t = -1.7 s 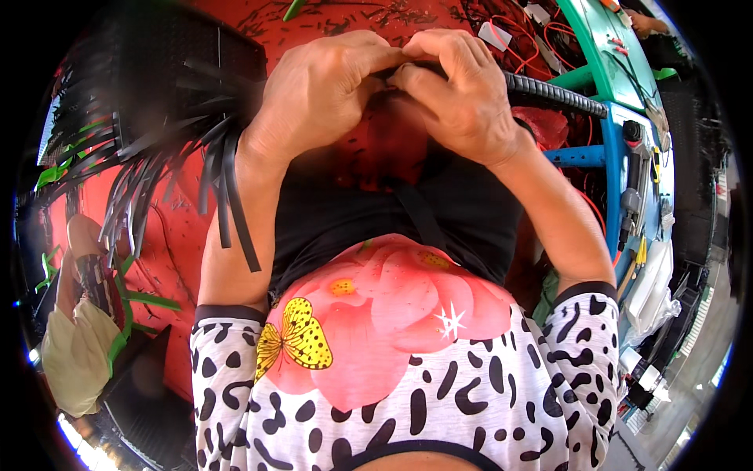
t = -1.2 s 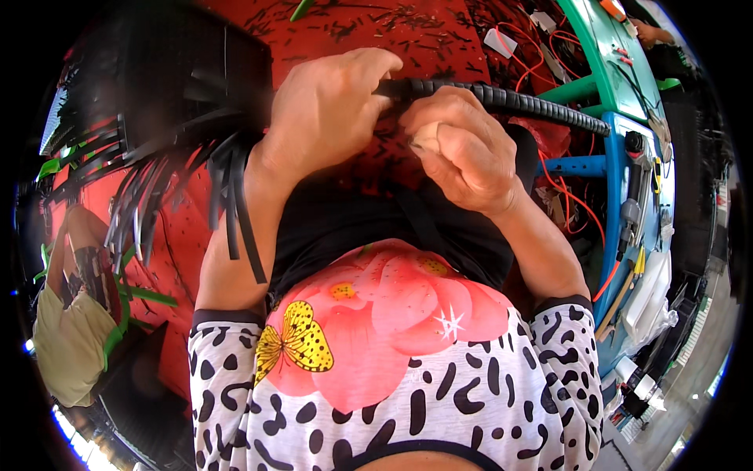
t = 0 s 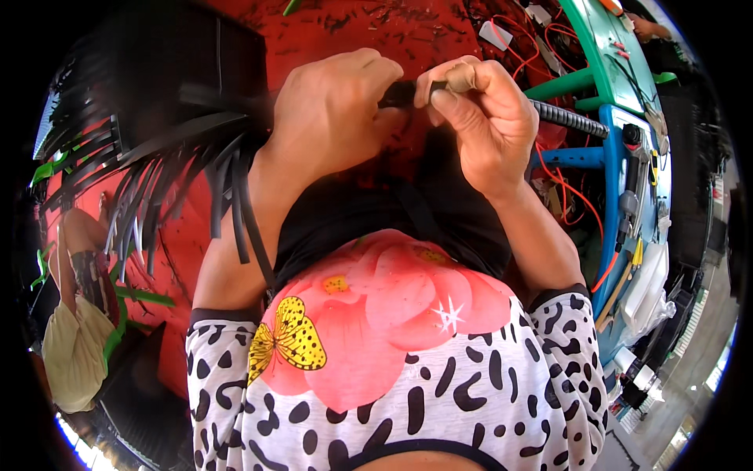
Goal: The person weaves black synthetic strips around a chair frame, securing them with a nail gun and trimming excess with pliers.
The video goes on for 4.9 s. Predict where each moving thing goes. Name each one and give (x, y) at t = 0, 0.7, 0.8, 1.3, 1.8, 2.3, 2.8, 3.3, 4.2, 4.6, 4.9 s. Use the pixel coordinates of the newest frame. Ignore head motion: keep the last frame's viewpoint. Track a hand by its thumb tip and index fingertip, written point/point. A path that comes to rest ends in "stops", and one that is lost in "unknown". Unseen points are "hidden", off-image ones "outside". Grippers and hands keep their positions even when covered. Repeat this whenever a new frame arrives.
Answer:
black woven chair frame: (394, 97) (397, 83) (398, 82) (400, 82) (399, 71) (387, 60) (394, 80) (404, 93) (393, 66) (368, 90) (380, 81)
black synthetic strip: (437, 88) (426, 57) (422, 51) (420, 45) (417, 31) (409, 29) (411, 46) (418, 53) (396, 35) (353, 30) (333, 28)
left hand: (387, 108)/(395, 71) (399, 92)/(386, 72) (398, 92)/(389, 70) (405, 94)/(390, 67) (401, 79)/(385, 55) (395, 67)/(377, 49) (397, 92)/(382, 67) (392, 103)/(392, 72) (393, 66)/(381, 60) (358, 53)/(342, 57) (333, 48)/(329, 50)
right hand: (428, 93)/(441, 95) (421, 59)/(436, 58) (423, 51)/(423, 51) (420, 36)/(423, 40) (420, 28)/(432, 25) (409, 56)/(417, 45) (415, 70)/(433, 59) (423, 79)/(441, 69) (408, 60)/(421, 50) (478, 62)/(480, 47) (628, 169)/(638, 168)

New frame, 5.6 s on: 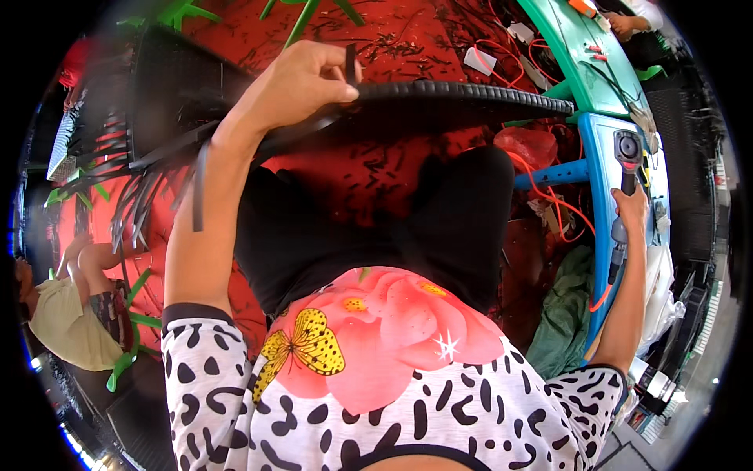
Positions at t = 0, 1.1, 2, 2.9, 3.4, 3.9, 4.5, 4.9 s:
black woven chair frame: (359, 112) (406, 109) (437, 118) (382, 114) (379, 95) (408, 97) (424, 94) (419, 94)
gray pneumatic nail gun: (628, 177) hidden (530, 159) (638, 200) (635, 189) stops
yellow-handled cutting pliers: (637, 259) (637, 259) (637, 259) (637, 259) (650, 266) (658, 271) (515, 85) (494, 79)
black synthetic strip: (351, 65) hidden hidden hidden (338, 41) (378, 45) (434, 55) (428, 56)
left hand: (352, 88)/(349, 81) (444, 72)/(430, 66) (460, 73)/(455, 69) (389, 71)/(378, 68) (342, 55)/(345, 54) (381, 67)/(377, 65) (427, 63)/(423, 59) (421, 62)/(422, 56)

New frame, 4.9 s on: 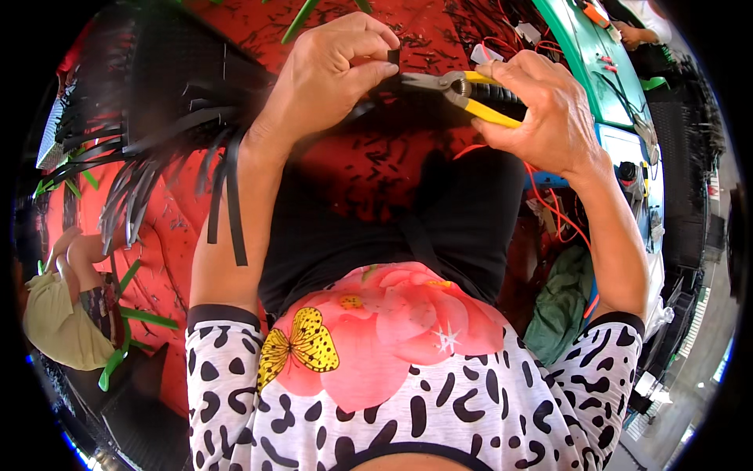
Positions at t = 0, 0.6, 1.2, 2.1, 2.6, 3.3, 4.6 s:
black woven chair frame: (382, 104) (390, 102) (373, 146) (352, 148) (400, 146) (412, 141) (414, 144)
yellow-handled cutting pliers: (465, 91) (503, 84) (560, 144) (616, 237) stops
black synthetic strip: hidden hidden hidden hidden (420, 165) (454, 118) (404, 108)
left hand: (385, 66)/(386, 59) (377, 71)/(379, 67) (378, 200)/(382, 80) (373, 234)/(379, 86) (381, 117)/(391, 102) (396, 142)/(388, 131) (384, 151)/(385, 127)
right hand: (479, 114)/(481, 72) (501, 96)/(504, 62) (640, 207)/(657, 212) (384, 163)/(386, 128) (405, 164)/(415, 156) (425, 147)/(428, 152) (384, 64)/(411, 71)

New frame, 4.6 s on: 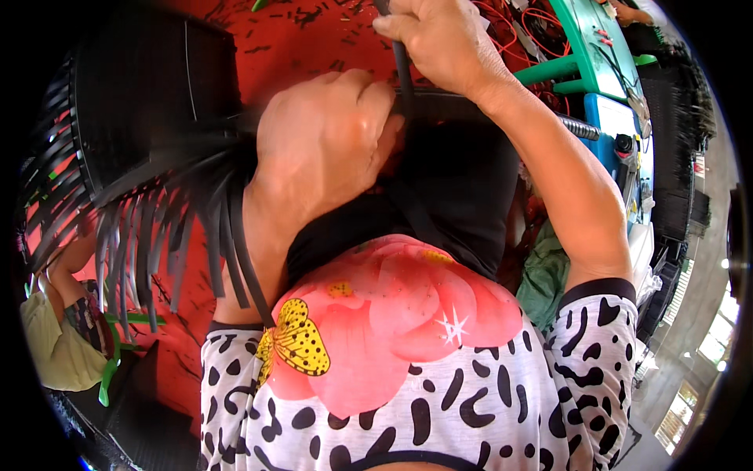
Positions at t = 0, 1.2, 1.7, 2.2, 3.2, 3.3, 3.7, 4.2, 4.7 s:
black woven chair frame: (418, 108) (311, 91) (396, 84) (396, 81) (357, 70) (354, 66) (367, 72) (400, 99) (437, 89)
black synthetic strip: (402, 68) (381, 75) (378, 49) (380, 52) (355, 65) (354, 62) (352, 99) (401, 104) (465, 117)
left hand: (381, 116)/(383, 89) (382, 140)/(401, 107) (352, 93)/(387, 60) (351, 92)/(389, 60) (351, 76)/(379, 48) (356, 76)/(375, 52) (349, 79)/(375, 48) (385, 101)/(390, 77) (432, 92)/(438, 73)
right hand: (380, 19)/(411, 27) (379, 64)/(365, 20) (376, 39)/(357, 34) (372, 63)/(350, 56) (386, 93)/(380, 54) (376, 84)/(381, 65) (381, 131)/(398, 131) (428, 159)/(449, 166) (476, 113)/(488, 119)

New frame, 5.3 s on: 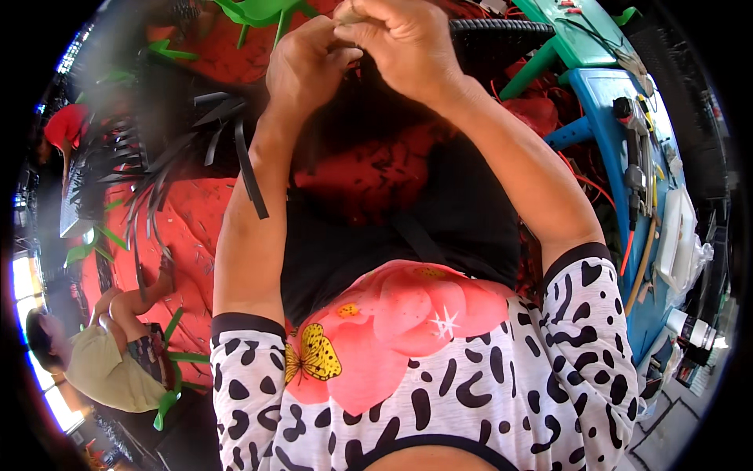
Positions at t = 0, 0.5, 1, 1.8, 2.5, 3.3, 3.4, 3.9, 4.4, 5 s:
black woven chair frame: (353, 100) (353, 82) (350, 100) (324, 96) (299, 88) (298, 97) (298, 98) (297, 102) (313, 93) (352, 93)
gray pneumatic nail gun: (635, 144) (635, 144) (632, 132) (589, 65) (372, 91) (370, 92) (368, 94) (365, 95) (503, 43) (627, 126)
black synthetic strip: (347, 24) (306, 36) (279, 47) (307, 1) outside hidden hidden hidden hidden (287, 34)
left hand: (354, 46)/(343, 37) (334, 27)/(330, 22) (303, 57)/(301, 50) (318, 22)/(304, 25) (317, 9)/(306, 10) (315, 8)/(301, 14) (315, 7)/(301, 14) (314, 8)/(301, 14) (315, 16)/(300, 23) (304, 43)/(305, 27)
right hand: (348, 20)/(360, 15) (396, 30)/outside (608, 127)/(639, 124) (558, 107)/(567, 98) (381, 133)/(382, 74) (366, 138)/(368, 78) (361, 140)/(367, 79) (362, 138)/(370, 79) (457, 62)/(464, 61) (623, 135)/(644, 123)

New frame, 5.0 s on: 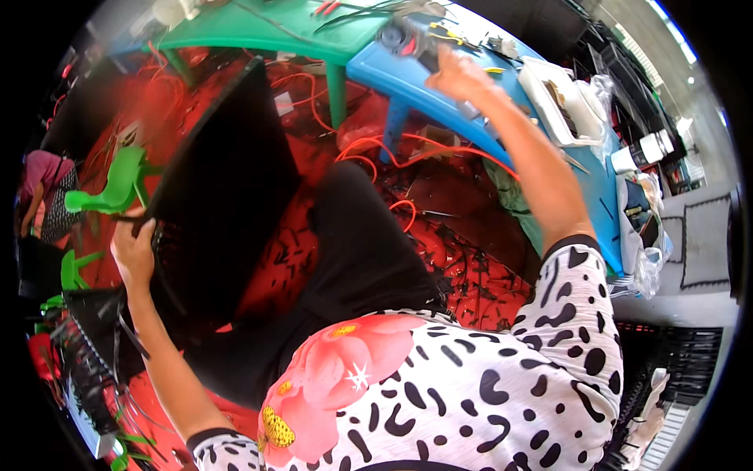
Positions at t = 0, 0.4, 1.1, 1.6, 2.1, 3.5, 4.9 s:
black woven chair frame: (200, 230) (200, 238) (208, 231) (188, 272) (189, 267) (190, 274) (201, 236)
gray pneumatic nail gun: (433, 61) (455, 50) (354, 120) stops
yellow-handled cutting pliers: (491, 72) (491, 72) (512, 82) (293, 99) (170, 205) (420, 139) (420, 139)
black synthetic strip: (132, 219) (133, 248) hidden hidden hidden hidden hidden
left hand: (145, 218)/(139, 204) (137, 243)/(139, 229) (177, 242)/(161, 221) (179, 243)/(156, 227) (177, 232)/(156, 218) (134, 224)/(155, 222) (204, 243)/(181, 243)
right hand: (426, 74)/(440, 45) (432, 74)/(446, 54) (522, 86)/(520, 70) (325, 95)/(307, 59) (211, 163)/(181, 156) (241, 190)/(216, 186) (158, 258)/(186, 271)

